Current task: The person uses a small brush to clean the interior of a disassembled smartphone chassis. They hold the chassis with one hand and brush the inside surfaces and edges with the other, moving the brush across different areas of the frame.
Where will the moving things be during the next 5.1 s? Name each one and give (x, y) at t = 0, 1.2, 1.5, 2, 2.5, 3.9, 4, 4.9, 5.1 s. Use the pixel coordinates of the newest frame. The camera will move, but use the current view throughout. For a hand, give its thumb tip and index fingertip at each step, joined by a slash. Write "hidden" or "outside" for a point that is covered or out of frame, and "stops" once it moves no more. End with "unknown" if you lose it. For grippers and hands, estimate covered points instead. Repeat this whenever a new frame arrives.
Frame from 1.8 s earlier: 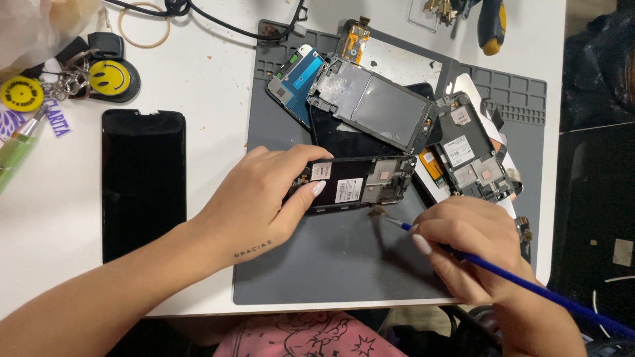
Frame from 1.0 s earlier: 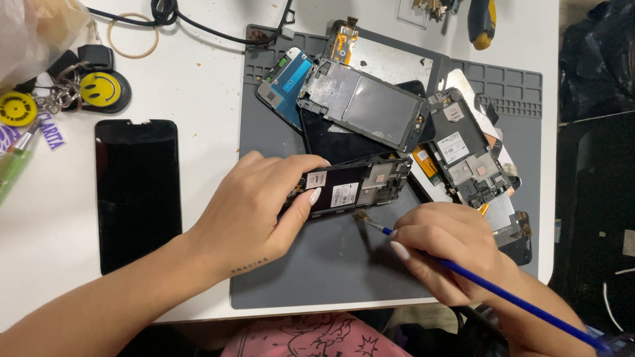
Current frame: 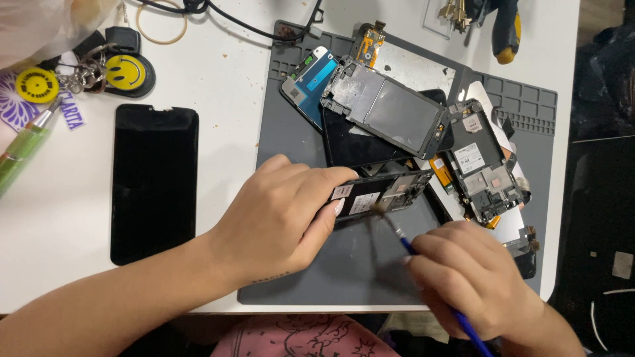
small blue-handled brush: (438, 286) (478, 283) (479, 286) (456, 287) (446, 287) (448, 291) (438, 292) (431, 290) (434, 286)
left hand: (336, 204)/(352, 178) (334, 203)/(351, 177) (336, 203)/(354, 177) (333, 202)/(350, 175) (336, 203)/(352, 179) (334, 201)/(351, 178) (334, 200)/(350, 177) (327, 190)/(341, 173) (332, 188)/(341, 176)
right hand: (427, 288)/(413, 263) (442, 260)/(432, 249) (441, 268)/(427, 256) (423, 264)/(413, 252) (422, 275)/(407, 258) (415, 278)/(402, 259) (399, 275)/(389, 262) (383, 269)/(366, 254) (384, 261)/(370, 247)

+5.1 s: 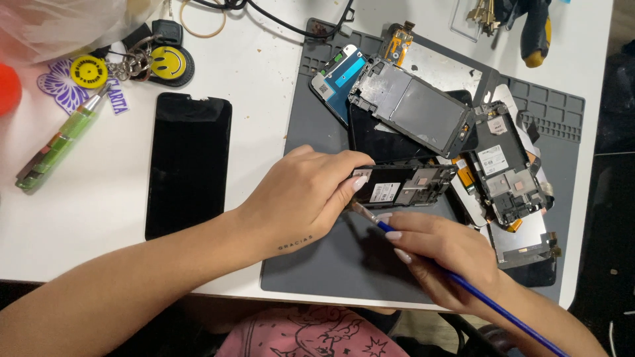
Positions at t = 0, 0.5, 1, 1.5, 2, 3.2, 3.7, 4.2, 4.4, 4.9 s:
small blue-handled brush: (457, 280) (474, 276) (492, 277) (471, 285) (510, 271) (505, 267) (496, 268) (497, 267) (496, 266) (511, 278)
right hand: (407, 254)/(394, 239) (412, 246)/(406, 235) (440, 239)/(436, 236) (430, 264)/(427, 251) (453, 250)/(445, 245) (466, 240)/(462, 232) (466, 256)/(458, 242) (469, 249)/(459, 235) (458, 244)/(455, 233) (453, 253)/(442, 247)

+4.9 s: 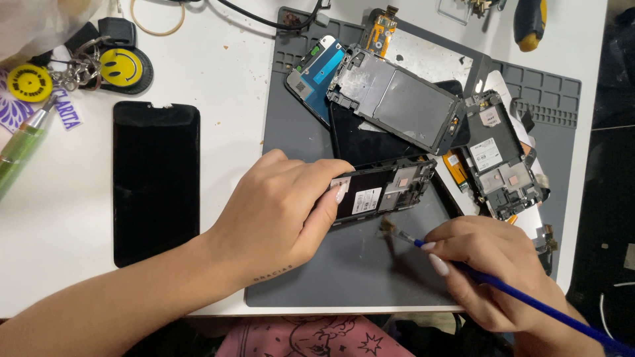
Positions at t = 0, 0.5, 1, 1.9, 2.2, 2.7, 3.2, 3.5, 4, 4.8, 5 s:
black smartphone chassis with white labels: (371, 192) (372, 195) (374, 194) (385, 211) (389, 237) (387, 185) (355, 168) (357, 177) (357, 181) stops
small blue-handled brush: (506, 289) (493, 284) (502, 281) (569, 243) (536, 247) (509, 227) (544, 257) (499, 281) (477, 288) (469, 298) (479, 298)
left hand: (338, 189)/(349, 176) (339, 192)/(350, 177) (343, 194)/(352, 180) (341, 196)/(359, 186) (348, 220)/(370, 204) (383, 239)/(392, 211) (340, 189)/(305, 208) (335, 194)/(313, 207) (336, 195)/(305, 210) (338, 201)/(308, 213) (339, 202)/(315, 212)
right hand: (445, 262)/(433, 255) (439, 256)/(430, 248) (442, 255)/(435, 247) (561, 237)/(537, 225) (476, 238)/(490, 237) (449, 216)/(485, 217) (565, 251)/(498, 204) (437, 261)/(446, 249) (416, 271)/(428, 270) (416, 283)/(424, 280) (433, 272)/(450, 279)

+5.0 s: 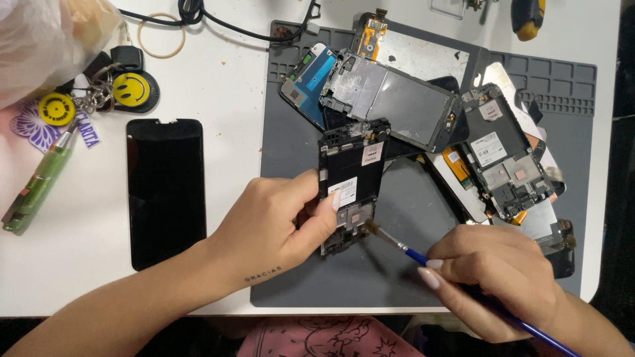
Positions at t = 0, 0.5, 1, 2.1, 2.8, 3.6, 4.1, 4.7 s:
small blue-handled brush: (471, 297) (471, 286) (477, 294) (490, 292) (454, 301) (457, 295) (449, 295) (457, 289)
right hand: (425, 270)/(442, 278) (429, 258)/(451, 269) (419, 267)/(434, 271) (434, 271)/(441, 276) (416, 292)/(426, 289) (420, 274)/(440, 281) (409, 292)/(419, 283) (413, 273)/(431, 272)

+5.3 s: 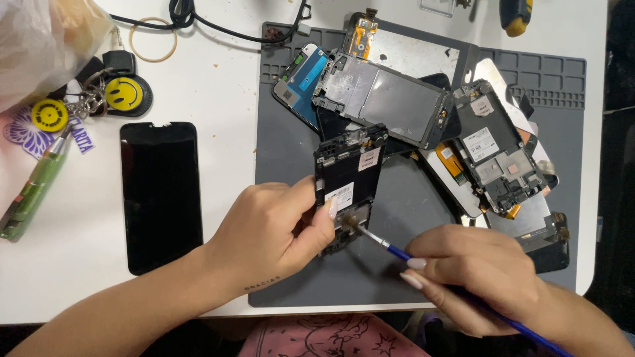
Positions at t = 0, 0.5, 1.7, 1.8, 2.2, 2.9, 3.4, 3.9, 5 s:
small blue-handled brush: (456, 291) (473, 291) (464, 301) (462, 294) (461, 302) (449, 299) (452, 299) (461, 298) (449, 303)
left hand: (327, 208)/(317, 209) (325, 208)/(317, 209) (325, 206)/(310, 210) (326, 205)/(309, 213) (327, 207)/(308, 215) (325, 204)/(308, 210) (329, 209)/(321, 206) (331, 214)/(307, 226) (328, 208)/(316, 209)
right hand: (408, 276)/(420, 273) (414, 275)/(420, 271) (408, 291)/(418, 285) (408, 279)/(425, 276) (404, 292)/(415, 286) (396, 280)/(412, 278) (402, 283)/(414, 280) (405, 284)/(411, 279) (403, 291)/(409, 284)

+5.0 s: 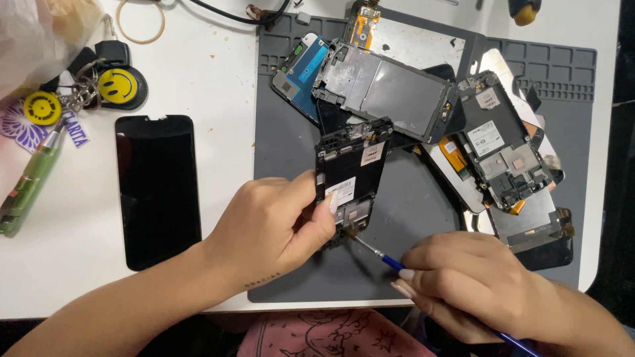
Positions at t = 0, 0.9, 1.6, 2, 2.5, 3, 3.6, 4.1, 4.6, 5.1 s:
black smartphone chassis with white labels: (350, 182) (339, 177) (342, 179) (338, 176) (335, 175) (336, 174) (336, 176) (340, 177) (337, 164) (340, 164)
small blue-handled brush: (450, 300) (450, 295) (463, 298) (488, 286) (490, 282) (477, 291) (473, 309) (461, 303) (444, 307) (442, 299)
left hand: (328, 204)/(315, 205) (324, 191)/(307, 204) (325, 194)/(299, 208) (322, 189)/(302, 201) (318, 184)/(306, 200) (319, 185)/(305, 199) (320, 188)/(308, 199) (322, 193)/(308, 205) (324, 191)/(314, 200) (325, 192)/(306, 205)
right hand: (403, 288)/(410, 281) (405, 279)/(418, 277) (407, 279)/(416, 279) (427, 261)/(442, 264) (427, 255)/(436, 256) (413, 267)/(422, 266) (400, 295)/(413, 293) (403, 281)/(422, 283) (397, 298)/(400, 289) (390, 279)/(405, 277)

